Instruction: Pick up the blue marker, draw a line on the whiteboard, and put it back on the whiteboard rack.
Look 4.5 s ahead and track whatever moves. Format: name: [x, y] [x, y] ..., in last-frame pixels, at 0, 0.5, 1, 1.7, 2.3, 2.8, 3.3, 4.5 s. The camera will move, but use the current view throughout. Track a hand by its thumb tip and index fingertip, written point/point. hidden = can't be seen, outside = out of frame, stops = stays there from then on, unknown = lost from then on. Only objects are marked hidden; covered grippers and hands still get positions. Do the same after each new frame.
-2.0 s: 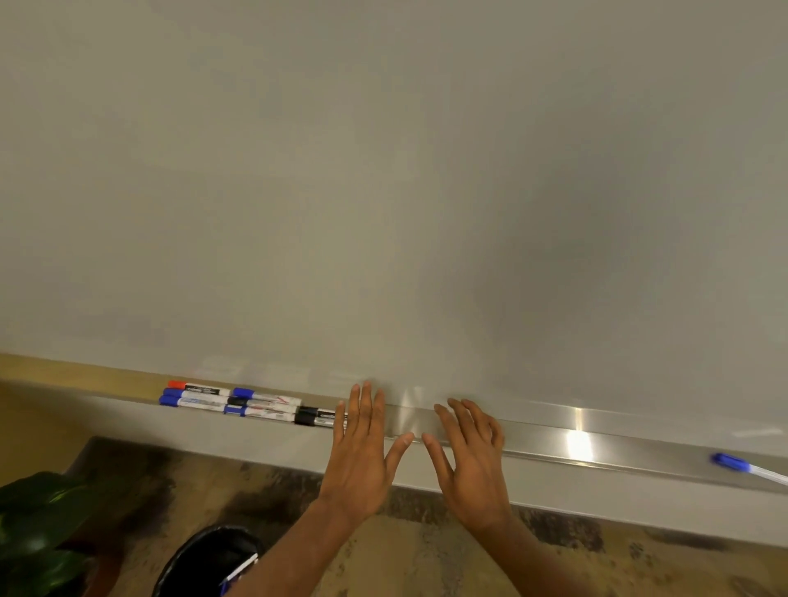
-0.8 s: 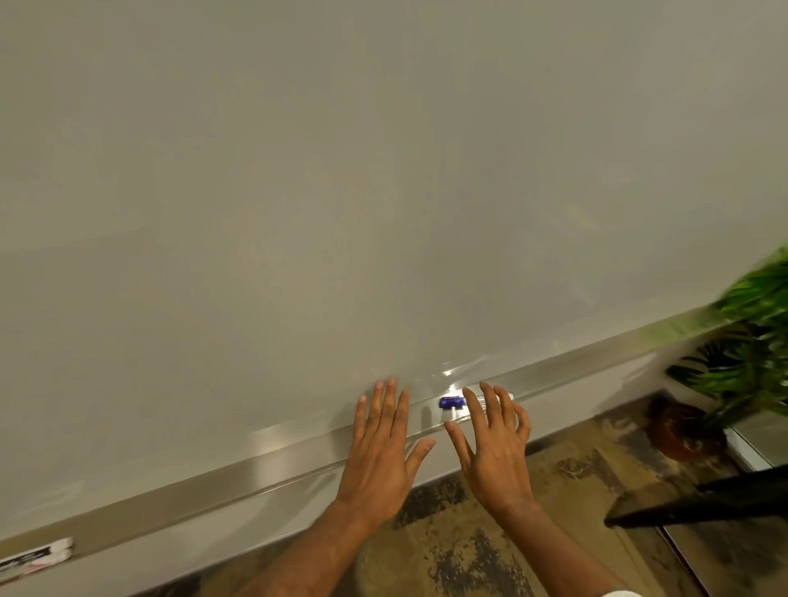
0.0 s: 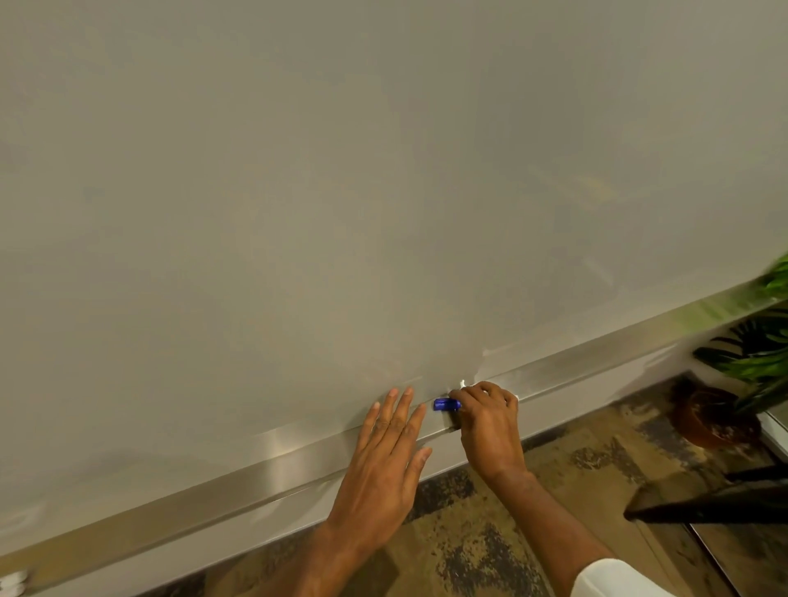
blue whiteboard marker: [468, 402] [420, 393] [209, 343] hidden hidden hidden hidden hidden
blue marker cap: [446, 405] [399, 379] [151, 296] hidden hidden hidden hidden hidden
left hand: [427, 444]/[420, 398] [381, 400]/[366, 354] [114, 302]/[198, 277] unknown
right hand: [458, 422]/[452, 398] [409, 403]/[407, 375] [126, 351]/[118, 319] unknown

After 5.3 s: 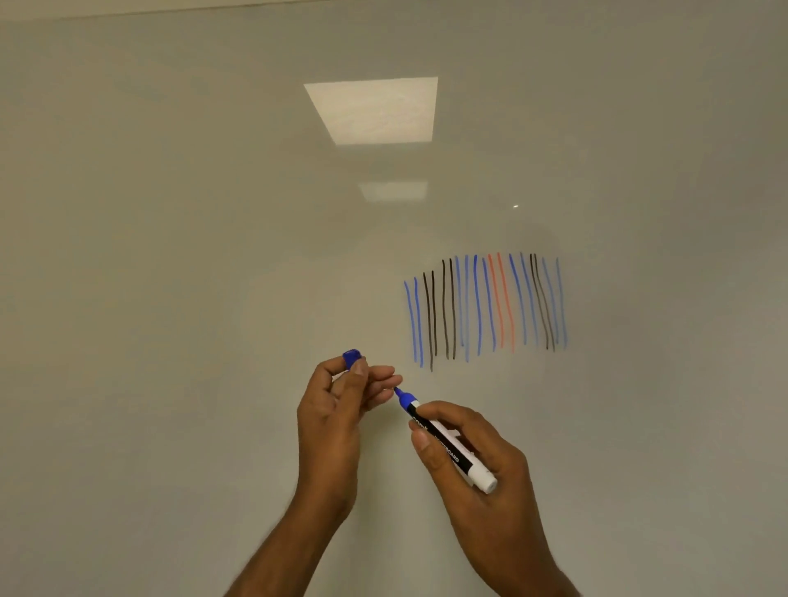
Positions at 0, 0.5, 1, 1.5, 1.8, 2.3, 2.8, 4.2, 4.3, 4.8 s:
blue whiteboard marker: [447, 443] [423, 475] [419, 499] [396, 545] outside outside outside outside outside outside
blue marker cap: [353, 359] [363, 413] [377, 461] [353, 510] [332, 595] outside outside outside outside outside
left hand: [356, 365]/[366, 358] [361, 418]/[377, 395] [370, 455]/[386, 438] [345, 509]/[361, 485] [321, 593]/[341, 574] outside outside outside outside outside
right hand: [418, 438]/[421, 411] [414, 476]/[400, 440] [417, 493]/[401, 474] [393, 550]/[390, 538] outside outside outside outside outside outside

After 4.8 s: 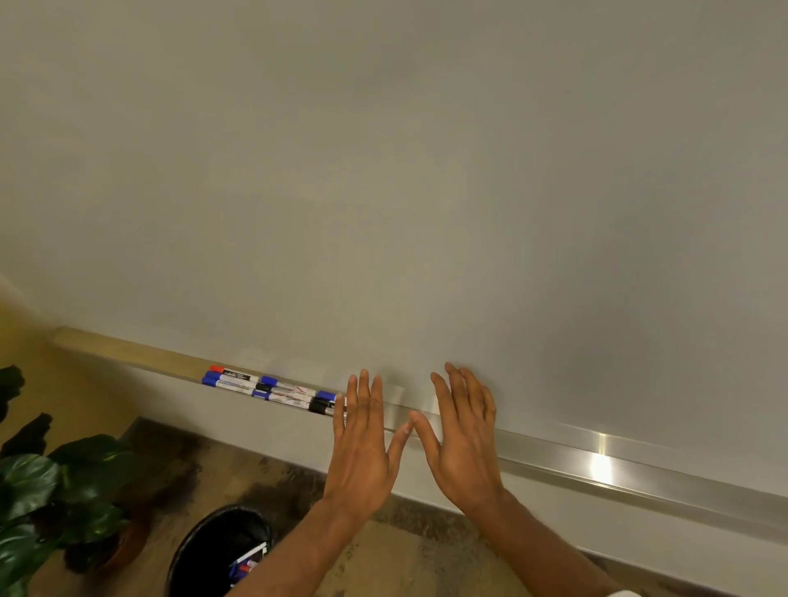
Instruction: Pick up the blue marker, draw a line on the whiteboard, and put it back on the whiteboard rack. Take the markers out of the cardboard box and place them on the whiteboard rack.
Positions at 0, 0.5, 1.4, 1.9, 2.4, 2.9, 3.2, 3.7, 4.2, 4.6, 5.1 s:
left hand: [407, 424]/[374, 378] [505, 444]/[464, 380] outside/[778, 530] unknown
right hand: [419, 409]/[435, 376] [519, 448]/[548, 390] outside unknown

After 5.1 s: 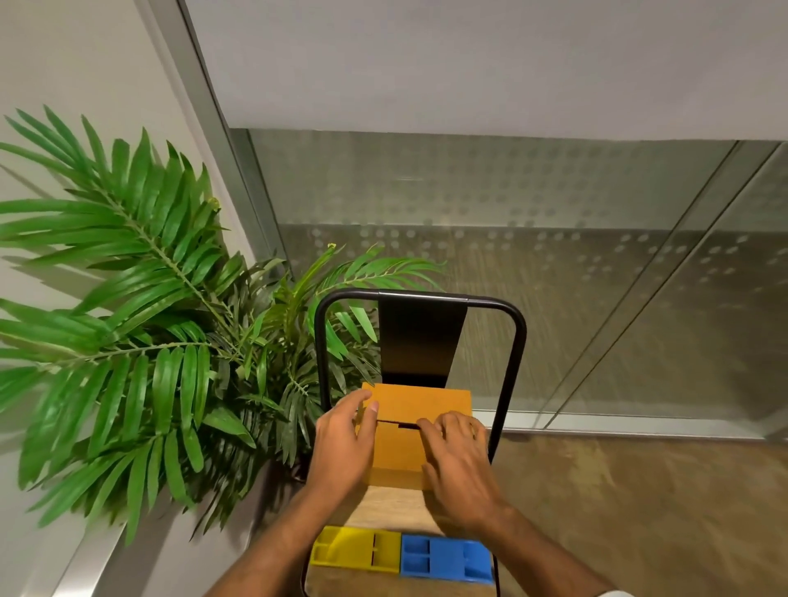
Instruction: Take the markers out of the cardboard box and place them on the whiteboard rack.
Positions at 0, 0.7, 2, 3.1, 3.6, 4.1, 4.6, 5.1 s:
left hand: [376, 402]/[370, 388] [404, 451]/[387, 434] [363, 428]/[359, 378] [372, 416]/[375, 365] [365, 422]/[375, 367] [363, 422]/[373, 368] [370, 416]/[376, 370] [369, 413]/[376, 372]
right hand: [422, 465]/[419, 423] [414, 460]/[417, 463] [413, 433]/[427, 381] [500, 440]/[481, 409] [417, 443]/[417, 401] [409, 453]/[400, 409] [404, 451]/[399, 415] [400, 449]/[399, 422]

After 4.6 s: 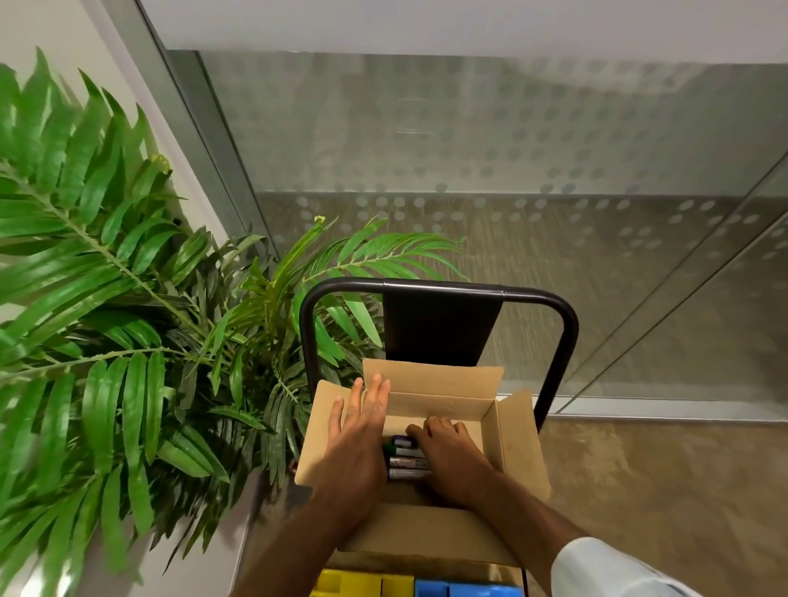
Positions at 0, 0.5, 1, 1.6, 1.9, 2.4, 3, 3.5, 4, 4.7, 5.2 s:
bunch of blue, black and green markers: [410, 458] [408, 455] [405, 453] [411, 437] [410, 438] [409, 437] [413, 447] [419, 423] [447, 417] [514, 479] [492, 484]
left hand: [374, 439]/[380, 379] [373, 435]/[381, 381] [365, 438]/[379, 380] [376, 419]/[376, 386] [376, 418]/[366, 381] [374, 425]/[367, 395] [377, 446]/[368, 405] [371, 434]/[379, 414] [381, 464]/[386, 441] [409, 472]/[391, 400] [422, 436]/[400, 379]
right hand: [416, 471]/[408, 426] [410, 469]/[408, 434] [411, 464]/[410, 449] [414, 448]/[409, 429] [395, 453]/[399, 437] [399, 456]/[403, 425] [420, 457]/[404, 424] [429, 442]/[418, 388] [478, 432]/[446, 376] [525, 520]/[516, 459] [507, 524]/[482, 466]

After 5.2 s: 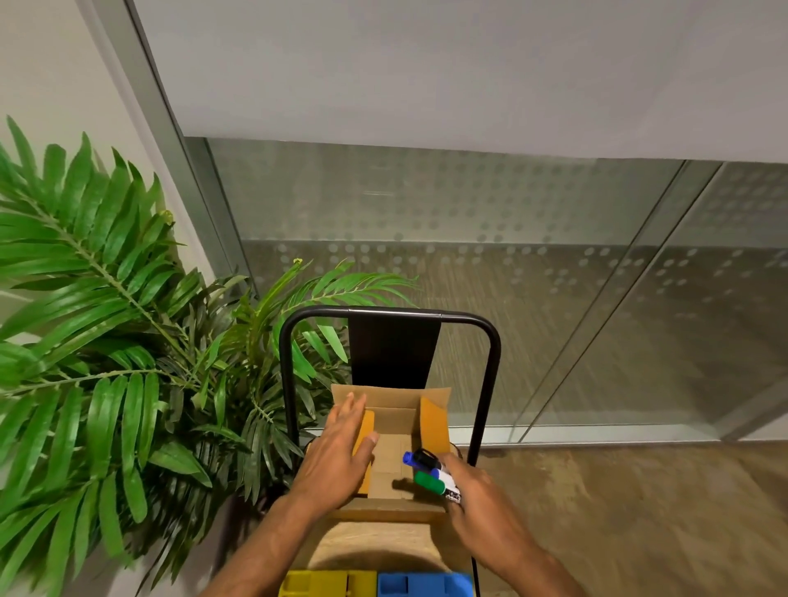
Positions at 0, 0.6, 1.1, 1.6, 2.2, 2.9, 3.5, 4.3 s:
bunch of blue, black and green markers: [442, 479] [443, 463] [418, 482] [386, 505] outside hidden hidden hidden
left hand: [380, 431]/[362, 386] [384, 475]/[375, 415] [372, 462]/[373, 428] [392, 485]/[424, 499] outside unknown
right hand: [448, 498]/[428, 452] [462, 476]/[434, 439] [436, 496]/[408, 453] [379, 509]/[376, 475] outside unknown

